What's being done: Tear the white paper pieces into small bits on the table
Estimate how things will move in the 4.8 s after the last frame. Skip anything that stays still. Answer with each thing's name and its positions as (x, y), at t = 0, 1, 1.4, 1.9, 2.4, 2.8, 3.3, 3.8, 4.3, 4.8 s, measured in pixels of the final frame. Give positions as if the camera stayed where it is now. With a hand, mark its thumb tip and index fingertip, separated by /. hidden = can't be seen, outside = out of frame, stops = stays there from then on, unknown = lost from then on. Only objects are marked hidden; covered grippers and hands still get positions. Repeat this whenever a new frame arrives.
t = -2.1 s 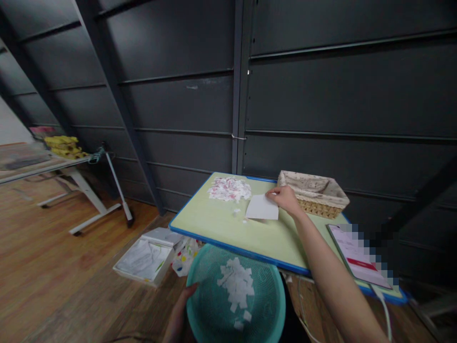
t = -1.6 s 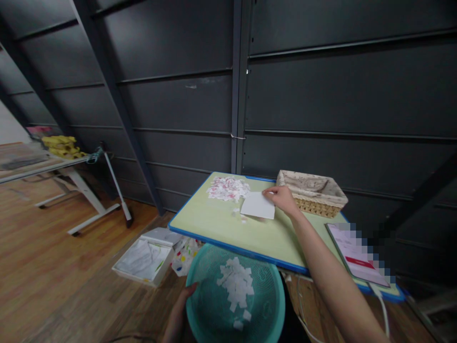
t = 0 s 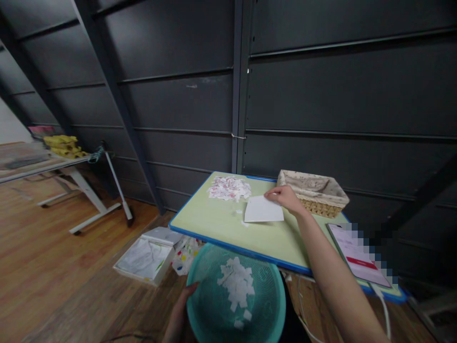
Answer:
white card: (264, 210) (261, 212) (260, 213) (258, 220) (260, 202) (260, 207) (259, 205) (255, 203) (253, 203) (258, 207)
small white paper scrap: (246, 224) (242, 228) (241, 229) (241, 237) hidden hidden hidden hidden hidden hidden
right hand: (268, 198)/(264, 199) (264, 200)/(261, 201) (264, 200)/(261, 202) (258, 206)/(256, 208) (268, 193)/(265, 194) (266, 196)/(262, 198) (266, 195)/(263, 197) (265, 193)/(261, 194) (263, 193)/(259, 194) (267, 195)/(263, 197)

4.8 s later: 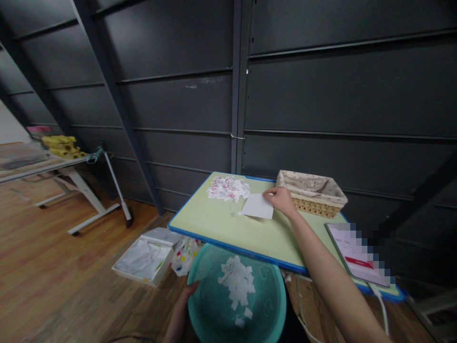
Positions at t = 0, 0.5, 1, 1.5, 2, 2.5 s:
white card: (258, 207) (258, 208) (261, 217) (255, 225) (250, 220) (252, 212)
small white paper scrap: (240, 213) (239, 216) (241, 238) (235, 240) hidden hidden
right hand: (267, 196)/(262, 197) (265, 196)/(261, 198) (260, 203)/(258, 204) (255, 209)/(253, 210) (250, 207)/(248, 208) (256, 205)/(256, 206)

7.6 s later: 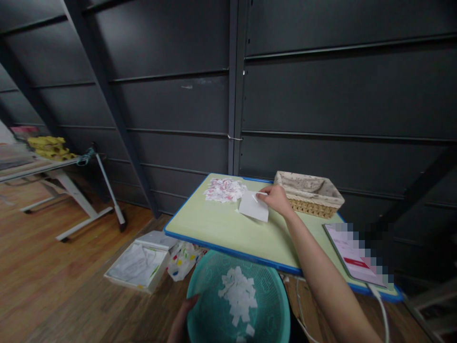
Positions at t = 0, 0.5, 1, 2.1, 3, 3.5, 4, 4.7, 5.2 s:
white card: (253, 207) (255, 203) (253, 206) (235, 198) (238, 199) (242, 200) (251, 208) (245, 211) (236, 214)
teal plastic basin: (239, 304) (239, 304) (238, 304) (233, 300) (233, 300) (232, 301) (231, 299) (230, 297) (228, 297)
small white paper scrap: (237, 212) (237, 212) (237, 212) (233, 219) (233, 219) (233, 219) (232, 222) (230, 227) hidden
left hand: (206, 296)/(201, 285) (204, 294)/(203, 288) (198, 293)/(201, 291) (202, 297)/(196, 290) (200, 295)/(202, 293) (202, 297)/(195, 292) (199, 293)/(199, 285) (197, 287)/(202, 283) (194, 287)/(196, 279)
right hand: (260, 195)/(257, 196) (261, 193)/(259, 194) (258, 195)/(256, 197) (240, 194)/(239, 190) (240, 189)/(237, 188) (246, 189)/(242, 190) (251, 193)/(249, 197) (245, 197)/(243, 200) (237, 197)/(235, 199)

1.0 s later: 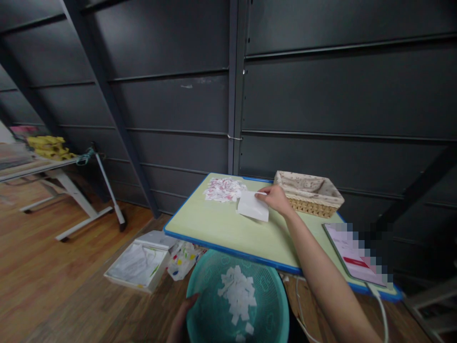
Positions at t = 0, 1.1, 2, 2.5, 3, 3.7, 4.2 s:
white card: (253, 206) (235, 198) (238, 198) (242, 200) (251, 208) (245, 211) (235, 213)
teal plastic basin: (238, 303) (233, 299) (233, 300) (232, 300) (231, 299) (230, 297) (228, 296)
small white paper scrap: (237, 212) (232, 219) (232, 219) (232, 219) (232, 221) (229, 227) hidden
left hand: (198, 292)/(201, 290) (202, 296)/(195, 289) (200, 294)/(202, 292) (202, 296)/(194, 291) (199, 293)/(199, 285) (196, 286)/(202, 282) (194, 286)/(196, 279)
right hand: (258, 195)/(256, 197) (240, 194)/(238, 190) (240, 189)/(237, 188) (246, 189)/(242, 190) (251, 193)/(249, 196) (245, 197)/(243, 200) (236, 196)/(234, 199)

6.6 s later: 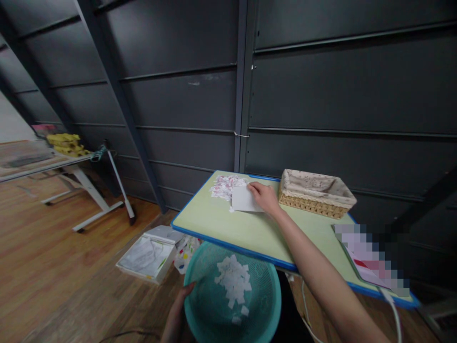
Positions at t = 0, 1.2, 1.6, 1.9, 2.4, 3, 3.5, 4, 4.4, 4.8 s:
white card: (246, 199) (247, 201) (248, 201) (250, 202) (247, 219) (248, 197) (246, 204) (246, 216) (242, 198) (249, 186)
small white paper scrap: (231, 210) (231, 218) (230, 219) (230, 219) (230, 219) (230, 219) (231, 222) (231, 238) hidden hidden
right hand: (250, 186)/(246, 186) (251, 187)/(248, 189) (252, 186)/(248, 188) (253, 188)/(250, 190) (245, 202)/(244, 208) (254, 185)/(251, 186) (249, 190)/(246, 192) (243, 200)/(241, 204) (248, 187)/(246, 188) (256, 184)/(257, 179)

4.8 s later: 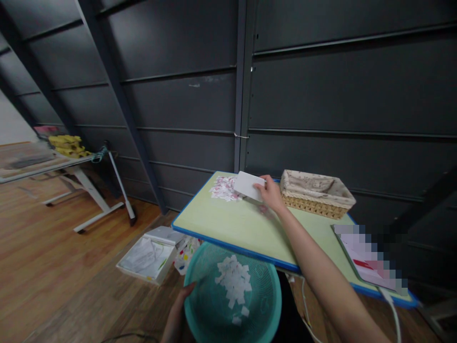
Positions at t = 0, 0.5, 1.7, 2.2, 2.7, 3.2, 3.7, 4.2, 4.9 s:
white card: (249, 187) (238, 194) (238, 199) (244, 211) (247, 190) (247, 195) stops
small white paper scrap: hidden hidden (227, 210) (232, 233) hidden hidden hidden hidden hidden
right hand: (256, 185)/(257, 180) (247, 194)/(243, 188) (246, 194)/(241, 190) (247, 201)/(244, 198) (255, 182)/(254, 179) (253, 188)/(249, 184) stops

